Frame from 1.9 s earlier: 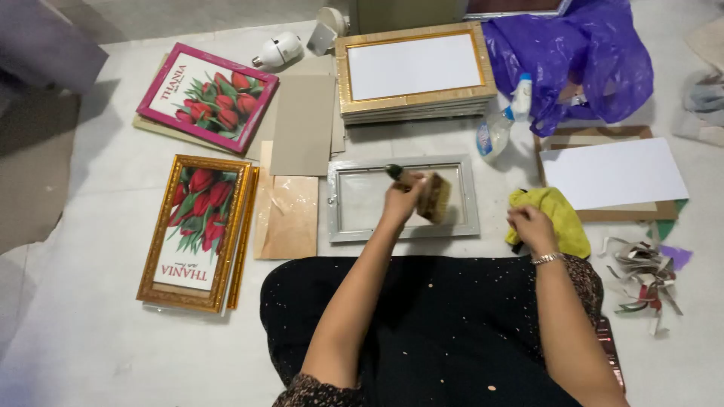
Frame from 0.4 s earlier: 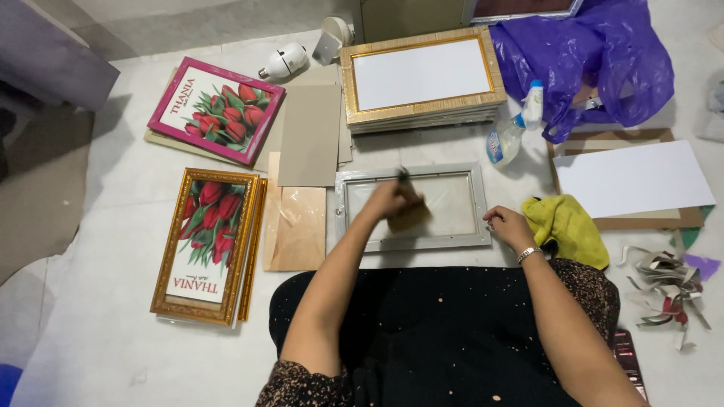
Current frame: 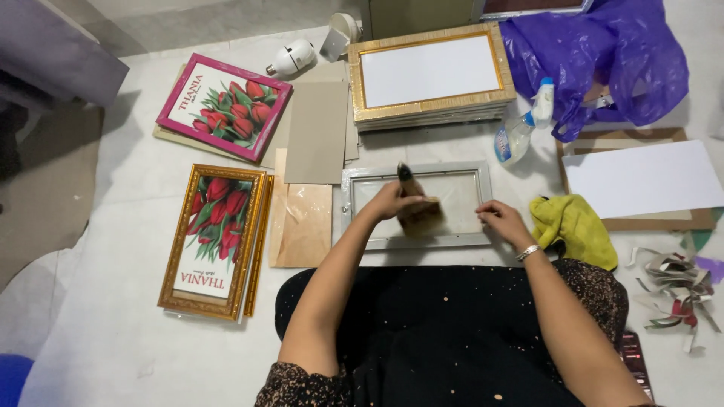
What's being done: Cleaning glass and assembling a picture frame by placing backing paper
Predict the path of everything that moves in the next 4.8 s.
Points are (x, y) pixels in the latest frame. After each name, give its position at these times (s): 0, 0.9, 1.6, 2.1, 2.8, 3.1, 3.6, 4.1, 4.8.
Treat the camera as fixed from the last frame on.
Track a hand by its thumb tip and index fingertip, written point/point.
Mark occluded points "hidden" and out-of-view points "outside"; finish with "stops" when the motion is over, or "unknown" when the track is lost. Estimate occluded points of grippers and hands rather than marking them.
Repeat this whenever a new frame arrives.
wide paintbrush with green-tipped handle: (416, 206) (381, 215) (365, 187) (403, 176) (344, 185) (420, 184) (339, 207) (444, 212) (365, 204)
left hand: (408, 203)/(412, 195) (387, 210)/(387, 204) (364, 187)/(365, 179) (410, 171)/(404, 168) (346, 174)/(344, 167) (425, 182)/(422, 173) (343, 203)/(337, 203) (449, 211)/(441, 204) (358, 202)/(357, 192)

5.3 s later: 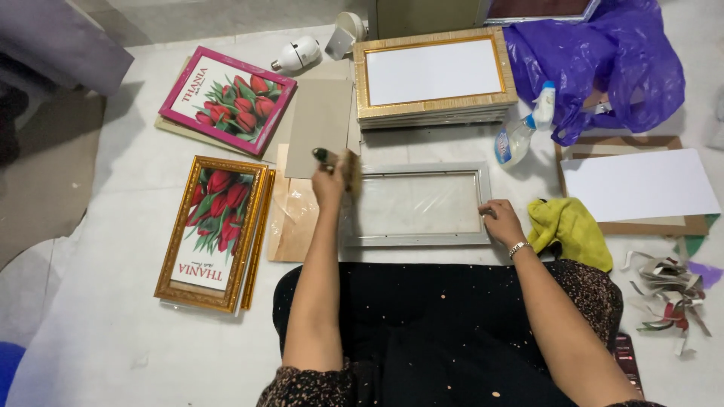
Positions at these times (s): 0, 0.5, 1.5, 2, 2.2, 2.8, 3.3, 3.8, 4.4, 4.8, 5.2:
wide paintbrush with green-tipped handle: (343, 168) (297, 200) (302, 211) stops
glass cleaner spray bottle: (518, 137) (518, 137) (517, 171) (465, 224) (466, 225) (533, 167) (525, 161) stops
yellow cleaning cloth: (569, 232) (569, 232) (569, 232) (569, 232) (569, 232) (569, 232) (569, 232) (524, 234) (422, 230) (381, 223) (423, 216)
left hand: (343, 166)/(335, 163) (276, 221)/(285, 223) (318, 220)/(324, 220) (321, 220)/(326, 219) (321, 220)/(326, 219) (323, 220)/(328, 220) (325, 221)/(330, 220) (326, 222)/(332, 220) (348, 235)/(337, 231) (347, 236)/(335, 236) (346, 237)/(334, 237)
right hand: (484, 219)/(479, 210) (479, 219)/(476, 210) (536, 140)/(542, 131) (438, 219)/(448, 214) (441, 216)/(449, 214) (532, 145)/(556, 142) (551, 227)/(567, 229) (539, 220)/(553, 218) (445, 208)/(440, 189) (386, 219)/(379, 212) (437, 209)/(437, 193)

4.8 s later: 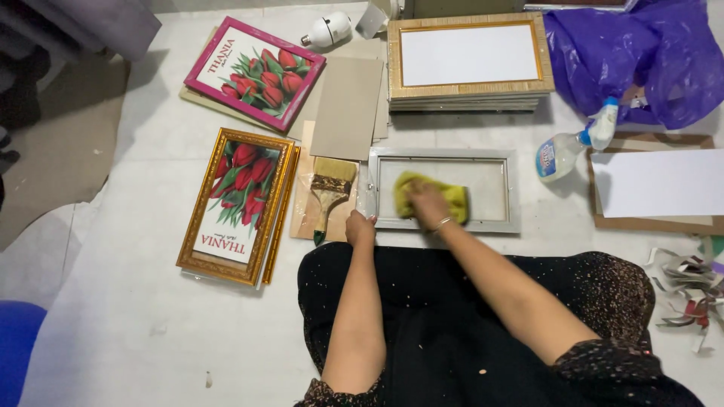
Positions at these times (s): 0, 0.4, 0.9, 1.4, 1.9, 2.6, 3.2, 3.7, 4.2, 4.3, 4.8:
yellow cleaning cloth: (434, 199) (481, 192) (415, 183) (419, 174) (415, 178) (415, 180) (414, 184) (434, 173) (435, 168) (428, 185) (443, 187)
right hand: (415, 203)/(409, 196) (468, 195)/(468, 179) (391, 189)/(379, 182) (399, 185)/(391, 183) (399, 223)/(390, 208) (392, 214)/(384, 207) (395, 207)/(385, 205) (411, 195)/(406, 188) (412, 187)/(407, 177) (404, 218)/(396, 207) (431, 210)/(417, 196)

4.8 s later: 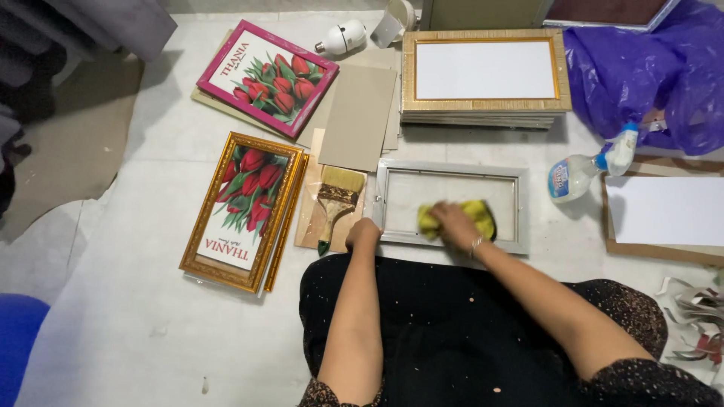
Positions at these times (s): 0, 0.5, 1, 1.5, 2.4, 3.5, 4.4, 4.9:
yellow cleaning cloth: (460, 220) (474, 218) (493, 220) (510, 214) (515, 239) (505, 219) (494, 207) (445, 203)
right hand: (442, 228)/(428, 212) (455, 218)/(448, 203) (472, 213)/(474, 200) (496, 208)/(498, 192) (516, 236)/(508, 223) (512, 207)/(506, 196) (498, 198)/(496, 186) (419, 204)/(416, 188)

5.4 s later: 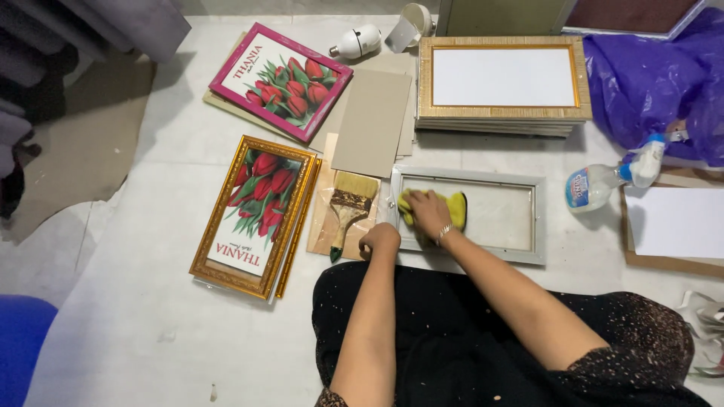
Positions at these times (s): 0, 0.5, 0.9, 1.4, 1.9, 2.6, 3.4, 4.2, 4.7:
yellow cleaning cloth: (441, 210) (439, 196) (500, 213) (492, 217) (451, 211) (462, 220) (529, 233) (524, 233) (479, 216)
left hand: (384, 235)/(383, 237) (384, 233)/(382, 235) (385, 231)/(387, 235) (385, 232)/(384, 235) (386, 234)/(386, 237) (386, 231)/(385, 234) (385, 227)/(383, 227) (393, 232)/(383, 228) (398, 231)/(386, 227)
right hand: (411, 210)/(403, 199) (411, 191)/(403, 178) (479, 208)/(474, 189) (473, 207)/(481, 187) (423, 213)/(418, 194) (447, 216)/(441, 201) (516, 227)/(505, 226) (507, 231)/(501, 230) (453, 222)/(450, 220)

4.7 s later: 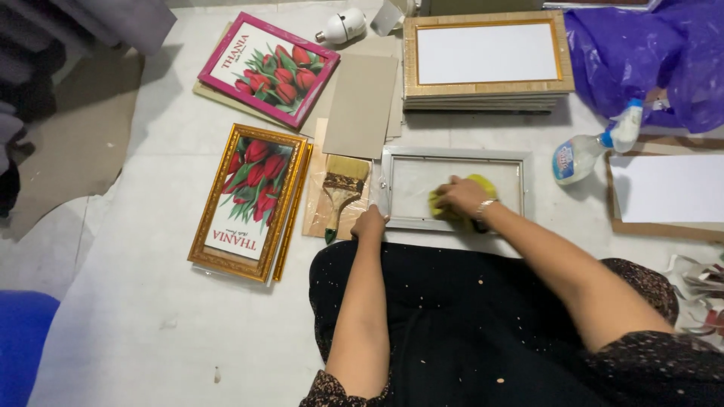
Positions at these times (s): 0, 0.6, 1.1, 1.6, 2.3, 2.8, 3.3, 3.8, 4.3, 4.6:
yellow cleaning cloth: (466, 199) (509, 205) (483, 204) (425, 189) (426, 209) (425, 192) (446, 179) (469, 177) (477, 206) (482, 186)
left hand: (387, 217)/(375, 214) (385, 217)/(374, 215) (385, 218)/(374, 215) (385, 219)/(374, 215) (374, 219)/(372, 219) (371, 217)/(370, 218) stops
right hand: (440, 206)/(438, 204) (486, 215)/(485, 213) (460, 214)/(459, 209) (402, 194)/(401, 193) (407, 213)/(401, 212) (400, 199)/(395, 191) (426, 187)/(422, 173) (458, 175)/(446, 168) (473, 203)/(459, 197) (479, 181)/(464, 174)

